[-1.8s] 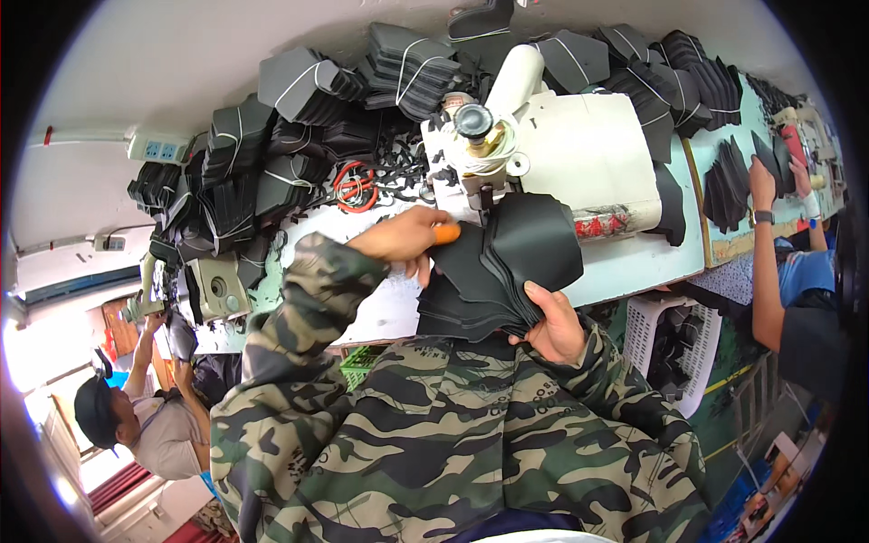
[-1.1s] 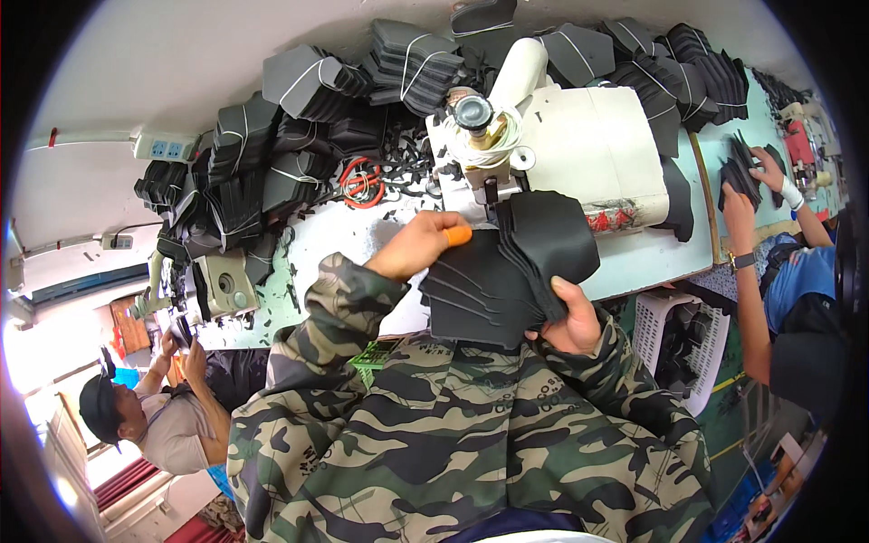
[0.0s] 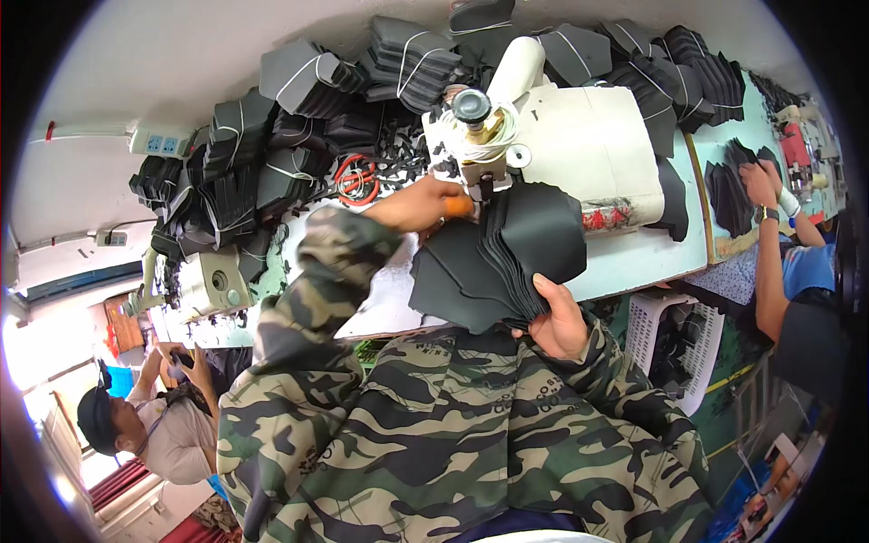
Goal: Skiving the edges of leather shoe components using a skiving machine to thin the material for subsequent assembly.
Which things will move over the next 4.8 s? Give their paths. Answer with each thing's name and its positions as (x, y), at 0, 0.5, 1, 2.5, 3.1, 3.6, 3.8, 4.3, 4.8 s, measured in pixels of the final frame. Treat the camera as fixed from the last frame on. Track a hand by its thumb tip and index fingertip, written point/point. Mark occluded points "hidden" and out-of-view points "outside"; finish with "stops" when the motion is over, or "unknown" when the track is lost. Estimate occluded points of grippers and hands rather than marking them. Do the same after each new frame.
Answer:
stack of black leather pieces: (502, 258) (494, 258) (516, 257) (508, 255) (510, 253) (509, 253) (516, 247) stops
left hand: (474, 210)/(475, 210) (465, 211)/(456, 215) (479, 244)/(489, 222) (476, 208)/(470, 206) (470, 206)/(466, 203) (462, 219)/(461, 217) (477, 201)/(474, 200) (481, 200)/(475, 199) (462, 213)/(461, 218)
right hand: (541, 274)/(517, 277) (531, 277)/(506, 280) (571, 271)/(533, 272) (540, 287)/(517, 284) (542, 284)/(517, 284) (545, 281)/(520, 280) stops

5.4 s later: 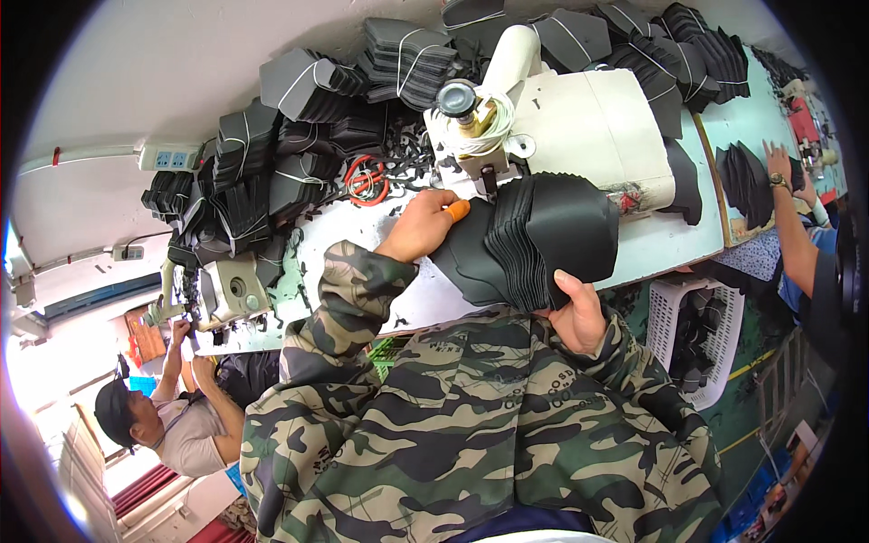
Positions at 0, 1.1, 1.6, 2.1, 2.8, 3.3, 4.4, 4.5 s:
stack of black leather pieces: (530, 242) (536, 240) (543, 241) (568, 230) (583, 159) (423, 286) (429, 271) (429, 271)
left hand: (467, 206)/(465, 215) (474, 206)/(468, 211) (472, 212)/(475, 222) (474, 198)/(469, 200) (579, 198)/(577, 174) (423, 288)/(428, 256) (425, 171)/(437, 177) (426, 172)/(437, 178)
right hand: (562, 271)/(540, 256) (568, 269)/(546, 258) (570, 270)/(548, 256) (576, 263)/(567, 240) (581, 213)/(604, 175) (499, 315)/(505, 278) (545, 250)/(551, 247) (544, 249)/(550, 249)

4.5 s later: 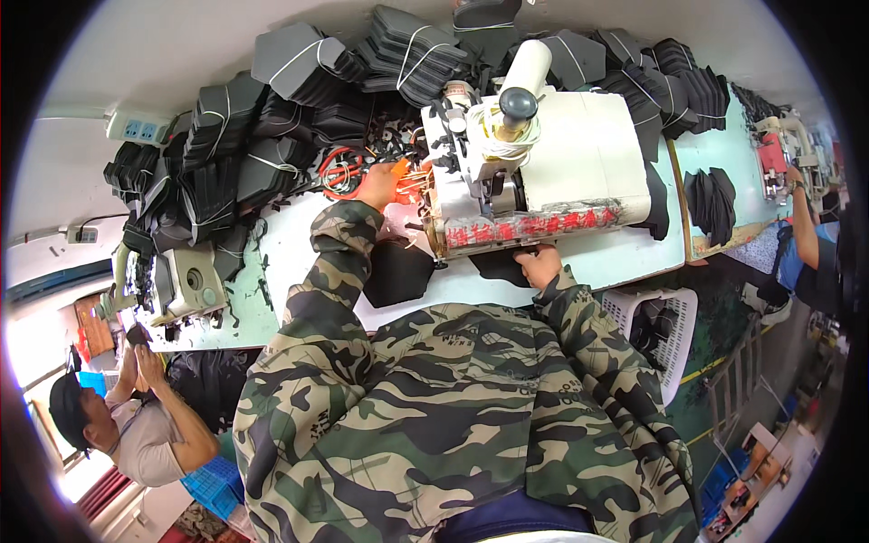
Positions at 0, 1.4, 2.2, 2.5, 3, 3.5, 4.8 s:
stack of black leather pieces: (398, 271) (413, 272) (448, 277) stops
black leather piece: hidden hidden (518, 237) (539, 248) (446, 248) (460, 234) (613, 168)
left hand: (403, 170)/(413, 177) (416, 280)/(417, 272) (464, 207)/(469, 210) (469, 208)/(471, 217) (434, 202)/(437, 213) (454, 197)/(457, 204) (382, 265)/(378, 252)
right hand: (514, 256)/(519, 256) (498, 302)/(488, 285) (537, 224)/(522, 214) (546, 245)/(532, 229) (437, 284)/(435, 245) (450, 282)/(454, 237) (494, 296)/(484, 277)

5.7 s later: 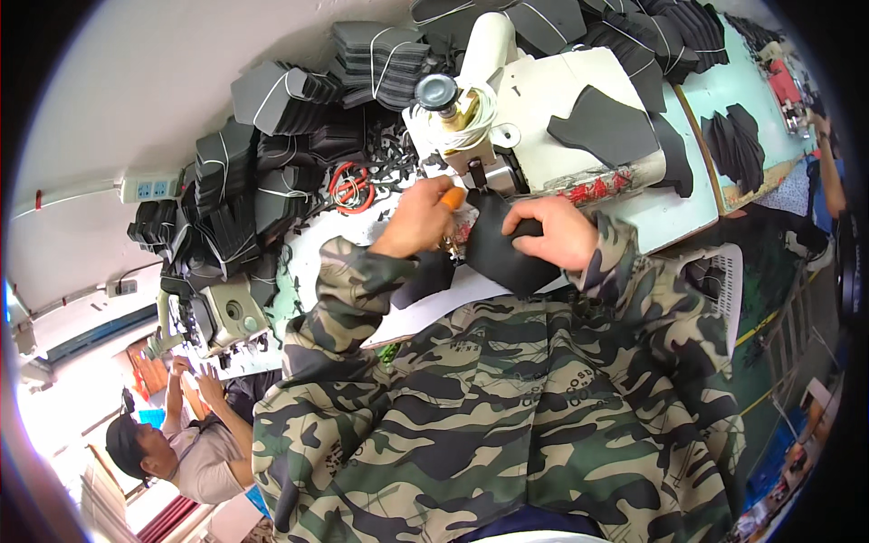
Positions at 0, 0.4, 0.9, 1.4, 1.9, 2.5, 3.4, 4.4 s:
black leather piece: (505, 244) (453, 260) (504, 248) (538, 251) (536, 255) (534, 265) stops
black leather piece: hidden hidden hidden hidden (477, 265) (521, 223) (463, 237) (644, 94)
left hand: (457, 197)/(460, 202) (448, 220)/(456, 234) (464, 208)/(463, 228) (401, 274)/(387, 255) (461, 249)/(457, 251) (462, 198)/(473, 207) (451, 191)/(464, 199) (417, 251)/(400, 228)
right hand: (521, 245)/(509, 229) (475, 284)/(466, 246) (535, 260)/(524, 247) (539, 281)/(548, 257) (510, 257)/(504, 248) (534, 201)/(520, 192) (519, 250)/(518, 226) (644, 134)/(644, 118)

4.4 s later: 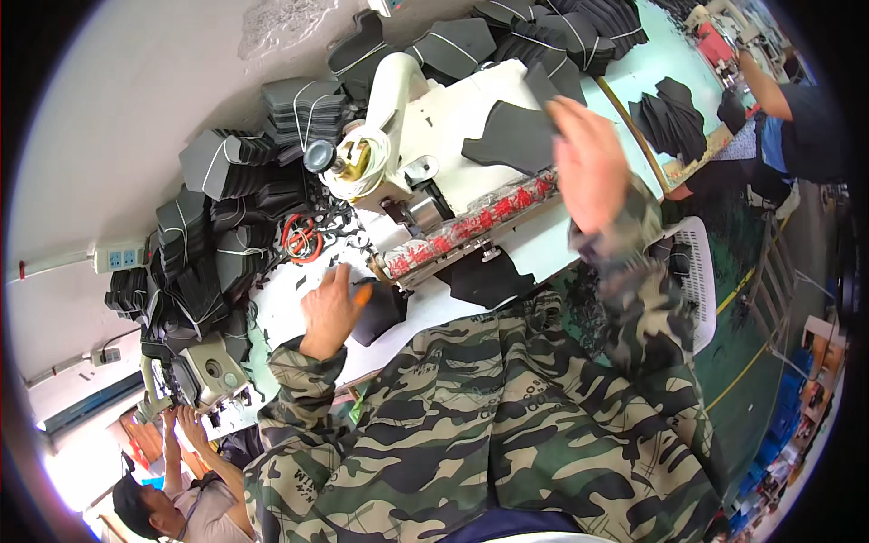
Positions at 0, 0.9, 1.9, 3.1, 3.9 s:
black leather piece: (550, 98) (520, 122) (520, 122) hidden hidden
black leather piece: hidden (411, 273) (436, 283) (521, 125) (521, 125)
left hand: (367, 291)/(347, 272) (375, 248)/(386, 263) (413, 271)/(430, 275) (345, 227)/(344, 224) (343, 215)/(353, 222)
right hand: (556, 136)/(554, 121) (438, 262)/(427, 245) (464, 292)/(451, 274) (529, 187)/(522, 157) (488, 275)/(489, 262)

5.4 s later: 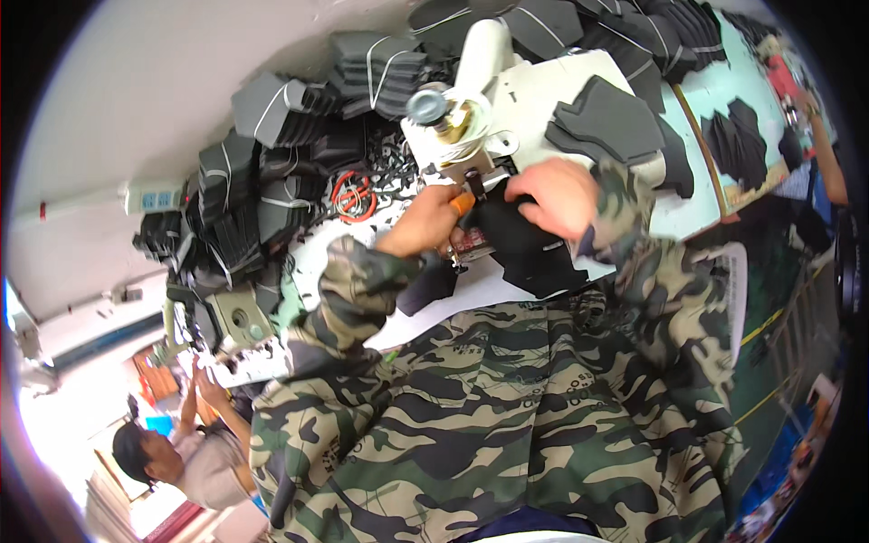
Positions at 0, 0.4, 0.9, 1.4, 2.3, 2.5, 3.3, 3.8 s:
black leather piece: (516, 228) (482, 254) (479, 238) (607, 121) (607, 121) (607, 121) (607, 121) hidden
black leather piece: hidden hidden hidden hidden (500, 223) (521, 254) (509, 235) (607, 120)
left hand: (465, 200)/(470, 209) (463, 244)/(471, 252) (459, 200)/(466, 212) (394, 272)/(385, 254) (440, 219)/(454, 219) (444, 218)/(452, 214) (465, 202)/(470, 214) (407, 261)/(397, 247)
right hand: (531, 209)/(518, 199) (504, 269)/(497, 247) (511, 262)/(520, 218) (595, 184)/(598, 150) (506, 192)/(494, 190) (541, 261)/(528, 241) (524, 249)/(518, 225) (527, 248)/(522, 226)

